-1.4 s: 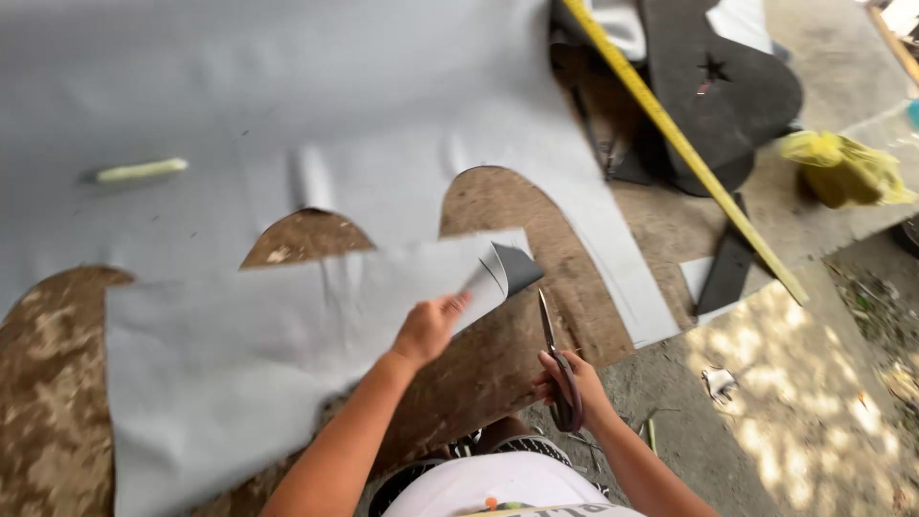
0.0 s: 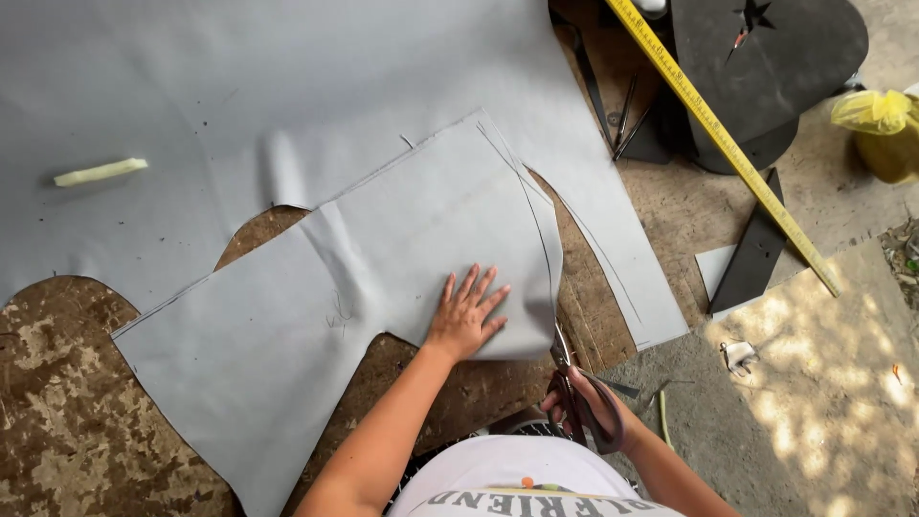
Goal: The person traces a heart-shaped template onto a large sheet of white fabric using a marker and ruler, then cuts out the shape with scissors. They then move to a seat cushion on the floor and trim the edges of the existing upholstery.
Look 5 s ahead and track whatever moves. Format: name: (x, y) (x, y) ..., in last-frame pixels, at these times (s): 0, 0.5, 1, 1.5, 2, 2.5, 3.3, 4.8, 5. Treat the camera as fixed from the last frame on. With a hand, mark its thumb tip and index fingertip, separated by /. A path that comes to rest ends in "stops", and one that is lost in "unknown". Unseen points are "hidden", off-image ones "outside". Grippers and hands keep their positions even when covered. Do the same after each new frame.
large dark-handled scissors: (569, 376) (551, 385) (555, 368) (559, 370) (559, 350) (558, 336) (555, 323) (559, 258) (556, 252)
heart-shaped grey and black fabric piece: (352, 280) (355, 273) (355, 280) (351, 284) (350, 289) (351, 299) (354, 294) (362, 309) (364, 307)
left hand: (506, 319)/(508, 284) (532, 354)/(537, 310) (521, 355)/(519, 358) (518, 362)/(514, 362) (513, 379)/(508, 380) (505, 388)/(501, 390) (517, 367)/(526, 350) (517, 414)/(532, 399) (516, 412)/(532, 398)
right hand: (572, 365)/(549, 392) (560, 371)/(530, 378) (554, 354)/(536, 370) (552, 359)/(543, 378) (551, 338)/(546, 360) (550, 325)/(552, 349) (550, 305)/(554, 329) (541, 242)/(553, 273) (541, 242)/(556, 268)

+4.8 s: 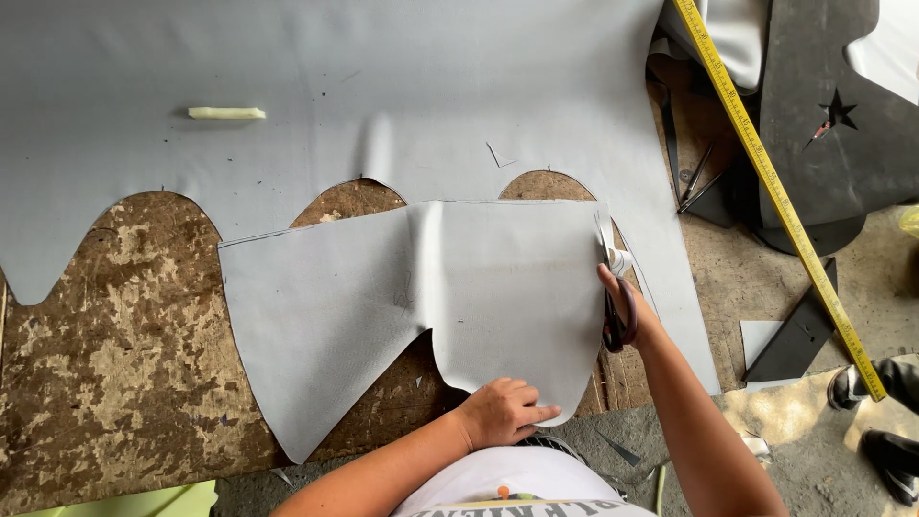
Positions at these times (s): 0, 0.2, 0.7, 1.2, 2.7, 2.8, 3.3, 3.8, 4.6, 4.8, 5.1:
large dark-handled scissors: (613, 284) (611, 278) (616, 252) (699, 262) (584, 451) (601, 447) (604, 425) (662, 406) (633, 374) (623, 367) (602, 349)
heart-shaped grey and black fabric piece: (416, 287) (419, 285) (422, 285) (387, 279) (410, 264) (410, 264) (413, 269) (430, 285) (464, 190) stops
left hand: (538, 423)/(558, 412) (537, 421)/(558, 410) (545, 439)/(550, 415) (470, 278)/(443, 241) (559, 373)/(553, 366) (563, 364)/(555, 358) (572, 369)/(569, 367) (540, 240)/(569, 254) (447, 248)/(417, 224) (446, 252)/(436, 251) (458, 262)/(442, 247)
right hand: (600, 265)/(602, 298) (600, 265)/(607, 294) (601, 234)/(607, 262) (704, 247)/(692, 259) (583, 456)/(565, 453) (590, 457)/(583, 442) (575, 452)/(606, 409) (636, 408)/(646, 402) (614, 372)/(620, 369) (602, 366)/(609, 368) (584, 334)/(588, 341)

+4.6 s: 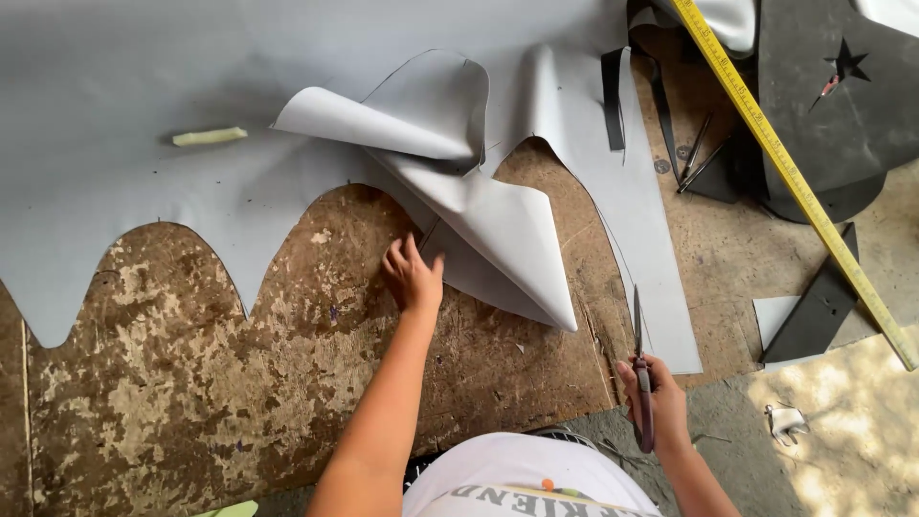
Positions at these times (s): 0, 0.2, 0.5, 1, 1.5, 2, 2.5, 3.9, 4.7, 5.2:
large dark-handled scissors: (640, 368) (630, 362) (606, 345) (617, 266) (633, 345) (649, 389) (613, 392) (616, 375) (612, 375) (686, 353)
heart-shaped grey and black fabric piece: (452, 194) (453, 193) (454, 191) (473, 175) (436, 261) (438, 266) (410, 262) (410, 264) (414, 261) (501, 242)
left hand: (441, 254)/(408, 234) (442, 258)/(432, 258) (455, 267)/(437, 253) (484, 266)/(490, 249) (447, 427)/(440, 399) (599, 339)/(595, 294) (558, 335)/(557, 312) (548, 330)/(549, 325) (552, 333)/(552, 327) (697, 250)/(713, 217)
right hand: (621, 367)/(628, 363) (608, 362)/(616, 363) (586, 332)/(593, 337) (589, 254)/(600, 248) (612, 343)/(618, 337) (631, 384)/(634, 381) (591, 399)/(607, 383) (608, 387)/(618, 361) (590, 383)/(603, 360) (675, 338)/(674, 346)

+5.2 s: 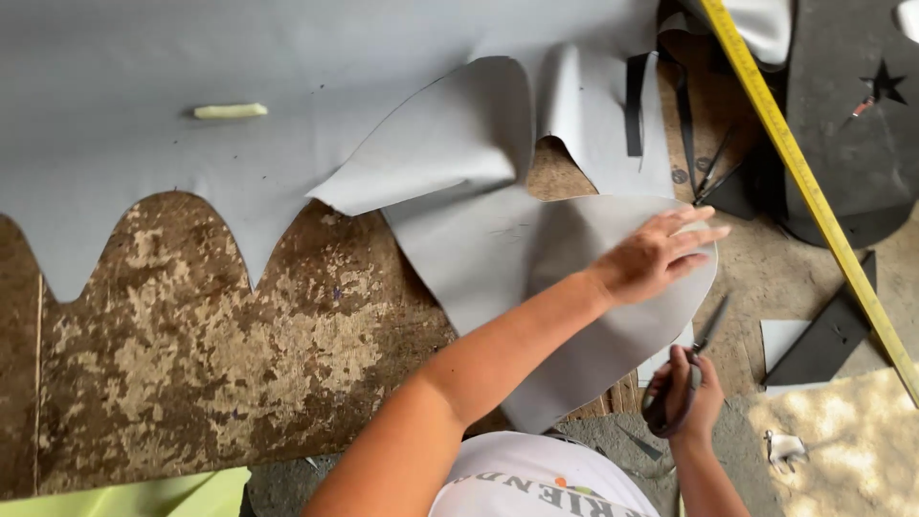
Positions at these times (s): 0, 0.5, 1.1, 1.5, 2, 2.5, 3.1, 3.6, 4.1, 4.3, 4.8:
large dark-handled scissors: (686, 365) (660, 374) (609, 388) (599, 489) outside outside (561, 513) (539, 496) (525, 478) (602, 430) (657, 421)
heart-shaped grey and black fabric piece: (510, 237) (513, 225) (519, 226) (527, 237) (518, 267) (512, 276) (503, 279) (504, 297) (498, 305) (498, 305) (509, 287)
short thin fabric trimming: hidden hidden hidden hidden hidden hidden hidden hidden outside (532, 474) hidden
left hand: (707, 260)/(726, 228) (404, 174)/(394, 139) (513, 435)/(517, 436) (525, 413)/(530, 419) (547, 451)/(545, 455) (538, 462)/(539, 469) (537, 465)/(533, 476) (537, 494)/(531, 501) outside (532, 516)/(527, 510) (395, 212)/(400, 205)
right hand: (676, 349)/(674, 356) (639, 374)/(651, 365) (597, 401)/(598, 391) (581, 498)/(587, 499) outside outside outside (527, 498)/(542, 512) (510, 481)/(534, 491) (592, 449)/(593, 425) (639, 407)/(647, 412)

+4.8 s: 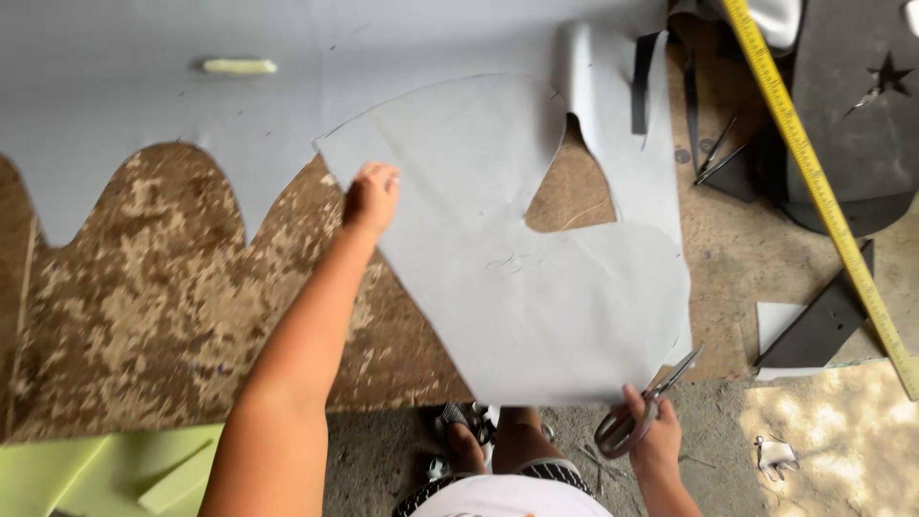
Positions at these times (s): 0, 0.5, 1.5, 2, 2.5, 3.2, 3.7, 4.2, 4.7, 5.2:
large dark-handled scissors: (646, 402) (729, 334) outside (554, 363) (526, 433) (521, 442) (521, 419) (520, 401) (517, 374) (509, 373)
heart-shaped grey and black fabric piece: (503, 258) (515, 256) (439, 138) (371, 206) (380, 209) (383, 226) (389, 231) (387, 248) (393, 265) (388, 278)
left hand: (392, 177)/(398, 171) (402, 155)/(381, 147) (270, 261)/(263, 274) (441, 348)/(433, 360) (492, 351)/(489, 354) (499, 381)/(484, 384) (505, 392)/(487, 391) (503, 409)/(494, 405) (502, 437)/(494, 425) (495, 452)/(491, 443)
right hand: (629, 387)/(636, 393) (703, 347)/(719, 323) outside (537, 364)/(537, 367) (512, 421)/(515, 444) (509, 427)/(508, 451) (505, 410)/(508, 427) (504, 382)/(512, 406) (491, 361)/(506, 375) (492, 352)/(503, 389)

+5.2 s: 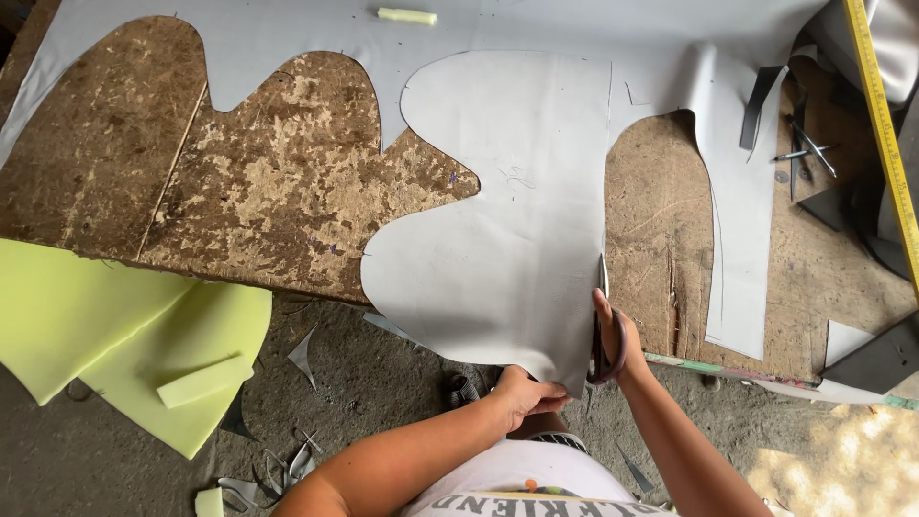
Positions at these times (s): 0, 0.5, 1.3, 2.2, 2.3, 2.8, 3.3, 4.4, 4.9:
large dark-handled scissors: (605, 316) (607, 297) (623, 267) (724, 243) (732, 223) (734, 199) (698, 189) (716, 183) hidden
heart-shaped grey and black fabric piece: (510, 208) (510, 211) (512, 230) (451, 247) (459, 245) (479, 226) hidden (661, 251) hidden
left hand: (567, 391)/(562, 384) (563, 396)/(550, 393) (530, 394)/(503, 380) (292, 353)/(276, 328) (356, 209)/(355, 212) (423, 229)/(377, 232) unknown
right hand: (596, 291)/(591, 332) (598, 271)/(591, 301) (608, 245)/(608, 267) (710, 241)/(723, 244) (717, 221)/(730, 224) (722, 197)/(731, 198) (687, 193)/(684, 186) (688, 204)/(677, 180) unknown

